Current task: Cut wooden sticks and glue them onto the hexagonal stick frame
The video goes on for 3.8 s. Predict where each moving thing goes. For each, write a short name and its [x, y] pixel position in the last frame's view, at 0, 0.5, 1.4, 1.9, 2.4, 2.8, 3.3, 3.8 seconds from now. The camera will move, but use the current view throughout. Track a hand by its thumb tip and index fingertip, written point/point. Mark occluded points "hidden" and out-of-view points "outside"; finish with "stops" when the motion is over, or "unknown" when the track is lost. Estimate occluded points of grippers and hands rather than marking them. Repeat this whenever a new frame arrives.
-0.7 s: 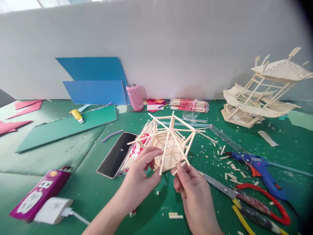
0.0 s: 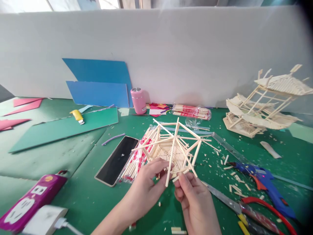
short wooden stick: [180, 176] [180, 173] [180, 169] stops
right hand: [180, 175]/[178, 184] [180, 173]/[178, 181] [180, 168]/[178, 174] [181, 168]/[178, 177] [180, 168]/[178, 176] [180, 169]/[177, 177] [180, 169]/[177, 177] [180, 169]/[178, 175]

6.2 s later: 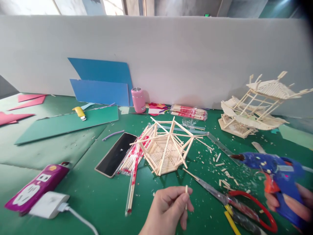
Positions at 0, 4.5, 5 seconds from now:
short wooden stick: [186, 195] [180, 189] [180, 189]
left hand: [191, 193]/[195, 197] [180, 184]/[183, 188] [181, 184]/[184, 192]

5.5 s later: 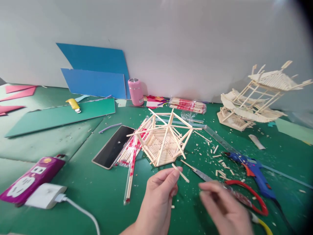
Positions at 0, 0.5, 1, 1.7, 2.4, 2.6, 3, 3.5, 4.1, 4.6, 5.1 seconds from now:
short wooden stick: [180, 173] [178, 169] [178, 171] [178, 157] [171, 153] stops
left hand: [181, 170]/[183, 172] [178, 169]/[180, 167] [180, 174]/[183, 170] [159, 165]/[156, 151] [164, 157]/[170, 154] [164, 157]/[169, 154] [164, 157]/[170, 155] [163, 157]/[169, 158] stops
right hand: [204, 196]/[209, 185] [180, 173]/[172, 177] [179, 173]/[174, 177] [175, 155]/[174, 166] [170, 152]/[172, 160] stops

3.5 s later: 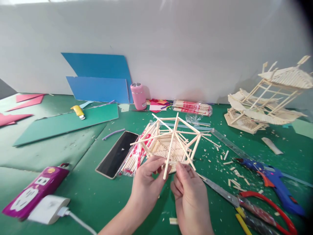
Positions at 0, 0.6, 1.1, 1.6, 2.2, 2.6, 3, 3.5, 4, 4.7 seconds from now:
left hand: [170, 168]/[176, 168] [172, 167]/[178, 168] [170, 167]/[176, 168] [172, 167]/[177, 168] [163, 177]/[167, 159] [184, 170]/[187, 171] [185, 167]/[183, 172] [183, 169]/[180, 176] [184, 169]/[180, 176] [185, 167]/[181, 175]
right hand: [178, 162]/[180, 173] [180, 160]/[181, 173] [178, 161]/[180, 174] [179, 161]/[178, 173] [180, 179]/[177, 186] [200, 179]/[199, 178] [187, 167]/[187, 163] [187, 166]/[183, 164] stops

